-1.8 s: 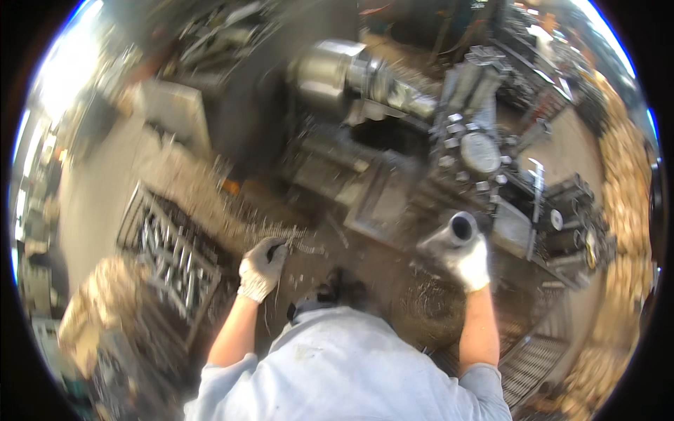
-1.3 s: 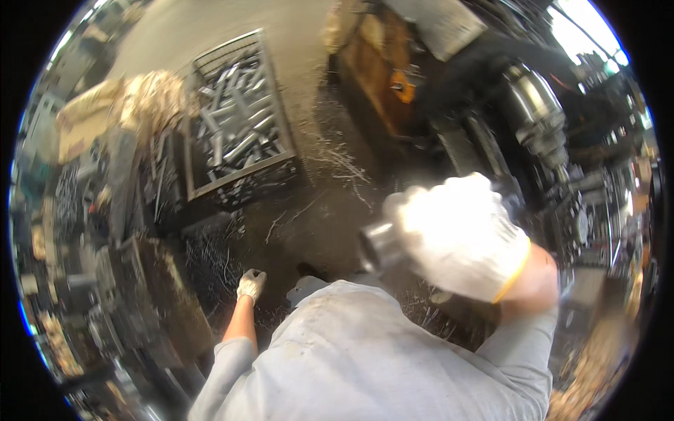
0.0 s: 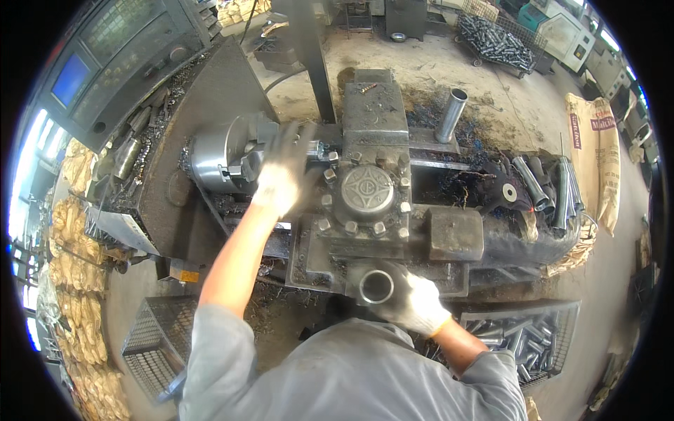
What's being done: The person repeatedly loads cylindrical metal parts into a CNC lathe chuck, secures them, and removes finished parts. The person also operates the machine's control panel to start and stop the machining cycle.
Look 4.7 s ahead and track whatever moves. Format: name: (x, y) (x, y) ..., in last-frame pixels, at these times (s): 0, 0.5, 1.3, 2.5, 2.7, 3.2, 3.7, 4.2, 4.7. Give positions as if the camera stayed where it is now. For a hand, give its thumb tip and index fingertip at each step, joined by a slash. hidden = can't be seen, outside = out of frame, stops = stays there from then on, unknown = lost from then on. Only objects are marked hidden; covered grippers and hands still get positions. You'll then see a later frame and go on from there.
steel rod tool with collar: hidden hidden (410, 146) (349, 158) (350, 157) (350, 154) (350, 155) (484, 176) (483, 189)
left hand: (313, 165)/(310, 128) (376, 68)/(367, 65) (310, 165)/(307, 149) (307, 158)/(309, 152) (309, 160)/(309, 152) (310, 161)/(311, 148) (310, 162)/(308, 150) (317, 214)/(324, 195) (289, 225)/(287, 209)
right hand: (375, 304)/(383, 264) (486, 211)/(486, 194) (429, 158)/(429, 150) (365, 166)/(370, 160) (364, 165)/(368, 158) (366, 166)/(367, 156) (372, 162)/(375, 154) (497, 188)/(500, 181) (499, 193)/(501, 192)

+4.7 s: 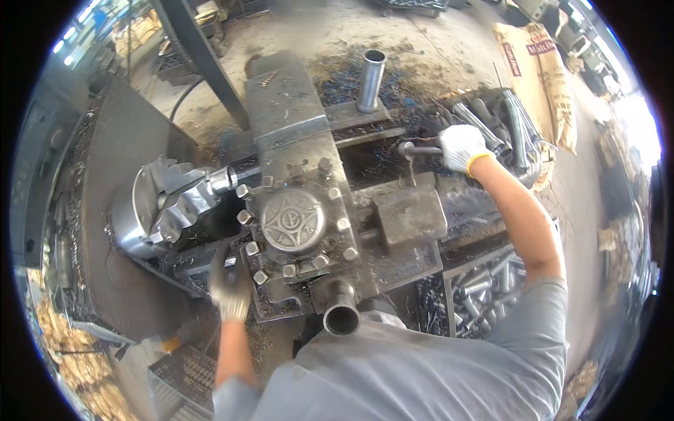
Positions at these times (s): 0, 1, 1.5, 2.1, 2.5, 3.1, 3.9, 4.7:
hollow steel tube: (340, 309) (340, 309) (340, 309) (340, 309) (340, 309) (340, 309) (216, 332) (229, 158)
hollow steel tube: (217, 182) (217, 182) (213, 181) (242, 158) (228, 330) (437, 328) hidden hidden
split steel clamping sleeve half: hidden hidden hidden hidden (255, 320) (238, 318) (221, 318) hidden
left hand: (236, 259)/(227, 244) (207, 299)/(183, 294) (161, 212)/(146, 169) (150, 196)/(125, 174) (241, 304)/(255, 282) (217, 293)/(240, 290) (209, 295)/(230, 292) (205, 318)/(210, 307)
right hand: (447, 151)/(448, 148) (222, 120)/(220, 110) (248, 192)/(250, 173) (293, 140)/(289, 122) (252, 330)/(261, 324) (436, 350)/(444, 340) (284, 293)/(289, 270) (272, 137)/(258, 121)

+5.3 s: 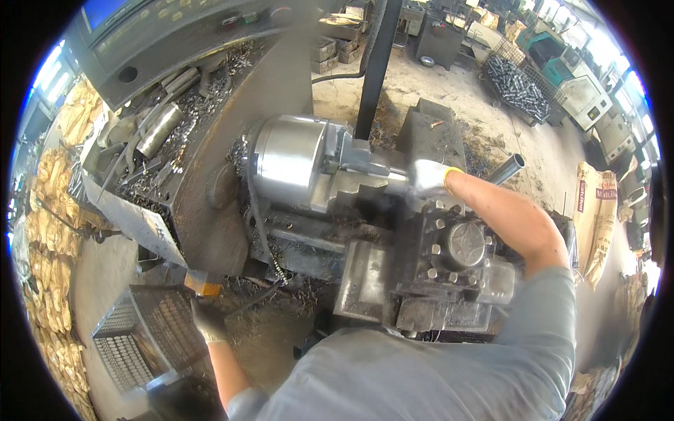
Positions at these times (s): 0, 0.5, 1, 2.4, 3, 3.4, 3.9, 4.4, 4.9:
left hand: (190, 296)/(204, 299) (190, 294)/(185, 292) (184, 163)/(152, 133) (181, 168)/(161, 141) (183, 168)/(161, 140) (185, 167)/(161, 138) (183, 166)/(159, 140) (187, 164)/(160, 138) (181, 166)/(159, 141)
right hand: (414, 201)/(416, 191) (410, 175)/(407, 142) (241, 30)/(247, 8) outside outside outside outside outside outside

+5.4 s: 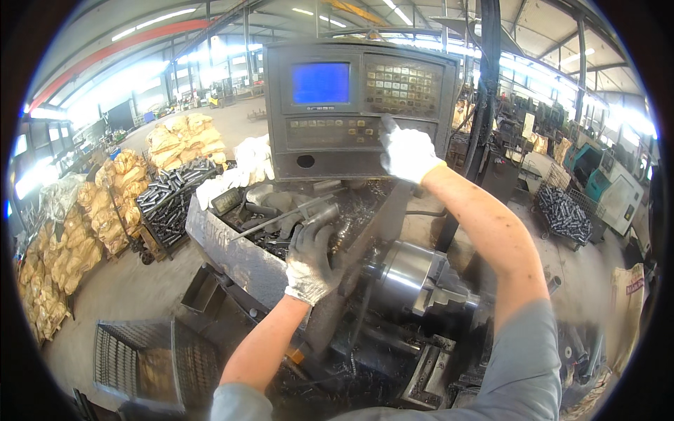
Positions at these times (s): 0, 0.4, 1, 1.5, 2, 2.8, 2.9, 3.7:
left hand: (338, 253)/(331, 226) (336, 251)/(330, 225) (313, 350)/(314, 346) (268, 352)/(275, 360) (304, 357)/(303, 356) (390, 324)/(393, 310) (380, 355)/(383, 344) unknown
right hand: (389, 153)/(389, 135) (383, 150)/(385, 136) (494, 291)/(495, 273) (469, 311)/(472, 301) (452, 418)/(454, 405) outside/(426, 420) outside/(421, 420) outside

